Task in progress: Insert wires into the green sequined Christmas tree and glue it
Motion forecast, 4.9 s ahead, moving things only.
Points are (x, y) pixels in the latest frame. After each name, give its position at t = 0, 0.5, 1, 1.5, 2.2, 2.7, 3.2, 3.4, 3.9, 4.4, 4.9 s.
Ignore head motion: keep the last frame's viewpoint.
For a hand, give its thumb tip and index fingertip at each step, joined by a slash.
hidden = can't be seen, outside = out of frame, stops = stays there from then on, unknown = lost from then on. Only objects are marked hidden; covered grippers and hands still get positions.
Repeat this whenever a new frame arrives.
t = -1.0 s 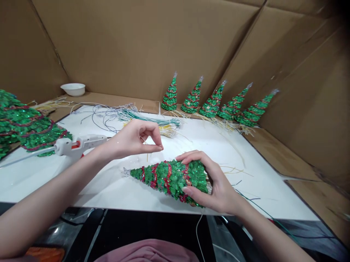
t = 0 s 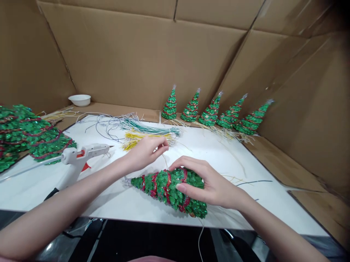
green sequined Christmas tree: (172, 189) (173, 190) (172, 190) (173, 188) (173, 188) (174, 189) (174, 190) (174, 189) (187, 185) (262, 163) (212, 177)
thin yellow wire: (165, 159) (187, 148) (179, 152) (170, 157) stops
left hand: (167, 147)/(167, 151) (182, 152)/(182, 156) (174, 151)/(174, 159) (150, 146)/(151, 154) (156, 162)/(152, 166) (154, 167)/(149, 170) (151, 169)/(149, 172) (150, 169)/(149, 172) (143, 150)/(141, 152) (143, 148)/(141, 150) (147, 155)/(146, 158)
right hand: (177, 186)/(171, 175) (178, 185)/(172, 177) (181, 182)/(175, 173) (239, 170)/(220, 153) (201, 217)/(194, 164) (196, 219)/(191, 164) (195, 214)/(188, 169) (195, 214)/(189, 169) (210, 207)/(204, 167) (290, 187)/(292, 151) (235, 200)/(231, 161)

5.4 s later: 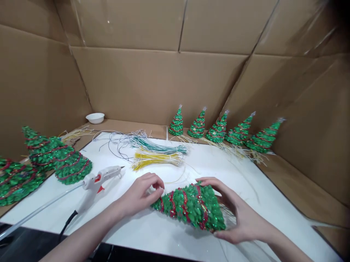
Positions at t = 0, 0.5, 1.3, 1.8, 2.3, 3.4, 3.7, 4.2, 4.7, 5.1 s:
green sequined Christmas tree: (191, 207) (186, 203) (188, 206) (186, 203) (185, 203) (185, 203) (185, 203) (185, 203) (185, 203) (189, 206)
wooden-handled awl: hidden hidden hidden hidden hidden hidden hidden (158, 178) (142, 186) (161, 185)
left hand: (162, 190)/(163, 193) (165, 190)/(165, 194) (164, 190)/(165, 195) (165, 190)/(165, 196) (164, 189)/(165, 195) (165, 188)/(165, 193) (157, 179)/(162, 171) (156, 179)/(159, 173) (170, 181)/(166, 196) (176, 188)/(176, 188)
right hand: (216, 231)/(202, 187) (208, 223)/(196, 180) (210, 229)/(196, 182) (212, 236)/(204, 183) (189, 158)/(180, 150) (163, 155)/(165, 156) (164, 148)/(166, 149) (157, 183)/(162, 183) (197, 189)/(193, 186) (194, 201)/(192, 195)

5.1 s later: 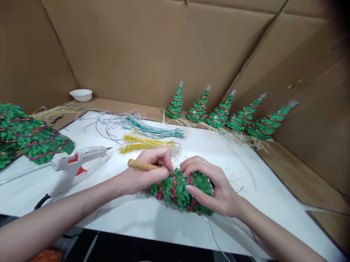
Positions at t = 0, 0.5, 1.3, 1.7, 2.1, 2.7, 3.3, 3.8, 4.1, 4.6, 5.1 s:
wooden-handled awl: (149, 167) (150, 177) (149, 178) (148, 175) (149, 169) (153, 155) stops
left hand: (167, 171)/(167, 171) (172, 177)/(165, 182) (172, 180)/(167, 182) (170, 178)/(167, 180) (169, 178)/(167, 176) (174, 171)/(169, 166) stops

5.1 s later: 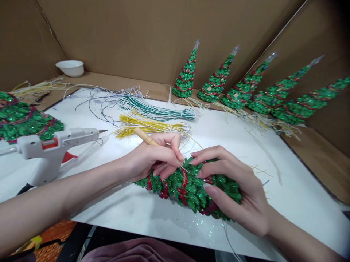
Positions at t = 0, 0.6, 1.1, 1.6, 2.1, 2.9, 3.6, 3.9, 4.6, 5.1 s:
wooden-handled awl: (151, 143) (150, 143) (150, 143) (150, 143) (150, 144) (149, 145) (149, 145) (148, 146) (149, 148) (147, 149)
left hand: (183, 163)/(175, 158) (182, 163)/(173, 158) (183, 163)/(176, 159) (183, 164)/(175, 159) (183, 164)/(175, 158) (183, 164)/(176, 160) (181, 167)/(174, 163) (182, 164)/(175, 160) (181, 168)/(177, 166) (180, 169)/(175, 167)

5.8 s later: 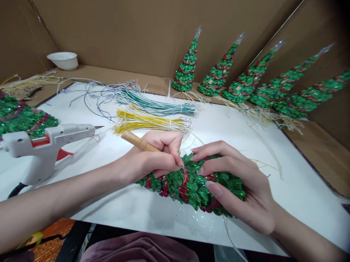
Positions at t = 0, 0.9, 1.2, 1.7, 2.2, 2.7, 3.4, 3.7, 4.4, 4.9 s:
green sequined Christmas tree: (191, 184) (191, 184) (191, 184) (191, 184) (191, 185) (191, 185) (195, 188) (195, 188) (195, 189) (199, 191)
wooden-handled awl: (145, 146) (142, 144) (142, 145) (142, 144) (143, 144) (150, 145) (148, 168) (149, 169) (148, 167) (154, 176)
left hand: (179, 166)/(174, 164) (181, 162)/(172, 157) (180, 163)/(173, 160) (181, 163)/(173, 161) (181, 163)/(173, 159) (183, 168)/(178, 168) (183, 172)/(179, 186) (184, 174)/(178, 185) (186, 175)/(178, 184) (188, 176)/(178, 186)

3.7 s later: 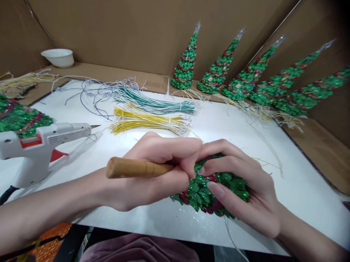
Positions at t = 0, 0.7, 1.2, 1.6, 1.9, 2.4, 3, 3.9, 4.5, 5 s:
wooden-handled awl: (148, 170) (147, 168) (153, 178) (149, 136) (146, 134) (148, 141) (147, 145) (144, 172) (149, 186) hidden
left hand: (184, 175)/(179, 187) (186, 176)/(179, 187) (189, 178)/(179, 188) (183, 165)/(174, 158) (184, 163)/(175, 158) (182, 161)/(177, 161) (182, 164)/(179, 165) (188, 176)/(180, 188) (193, 183)/(181, 192) unknown

